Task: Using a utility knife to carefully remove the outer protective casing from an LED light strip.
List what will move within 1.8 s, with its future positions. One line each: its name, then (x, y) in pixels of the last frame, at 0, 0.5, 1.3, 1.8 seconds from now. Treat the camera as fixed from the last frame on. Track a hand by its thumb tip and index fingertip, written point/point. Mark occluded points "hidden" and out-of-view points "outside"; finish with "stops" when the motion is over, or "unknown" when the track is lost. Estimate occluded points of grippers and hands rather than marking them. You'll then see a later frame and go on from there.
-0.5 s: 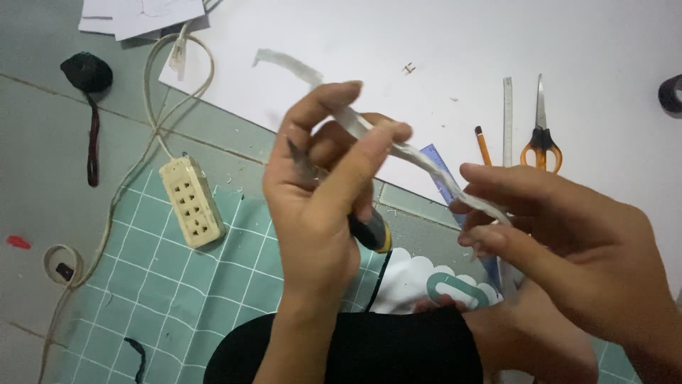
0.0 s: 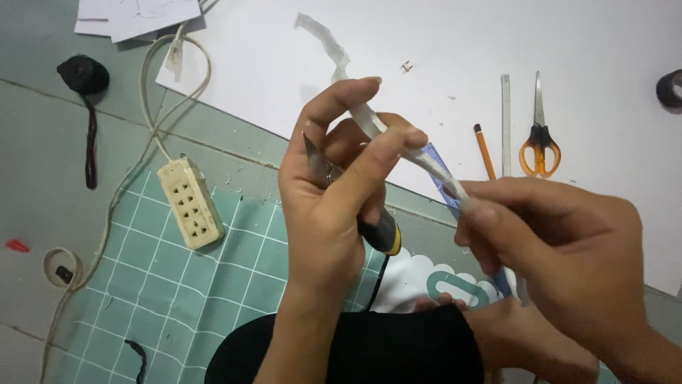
white LED light strip: (442, 179) (504, 145) (531, 128) (517, 145)
black and yellow utility knife: (368, 219) (333, 168) (353, 192) (413, 181)
left hand: (390, 142)/(371, 83) (358, 114)/(279, 66) (319, 148)/(321, 127) (443, 180)/(394, 79)
right hand: (478, 217)/(462, 201) (536, 129)/(482, 133) (562, 114)/(500, 105) (553, 139)/(492, 123)

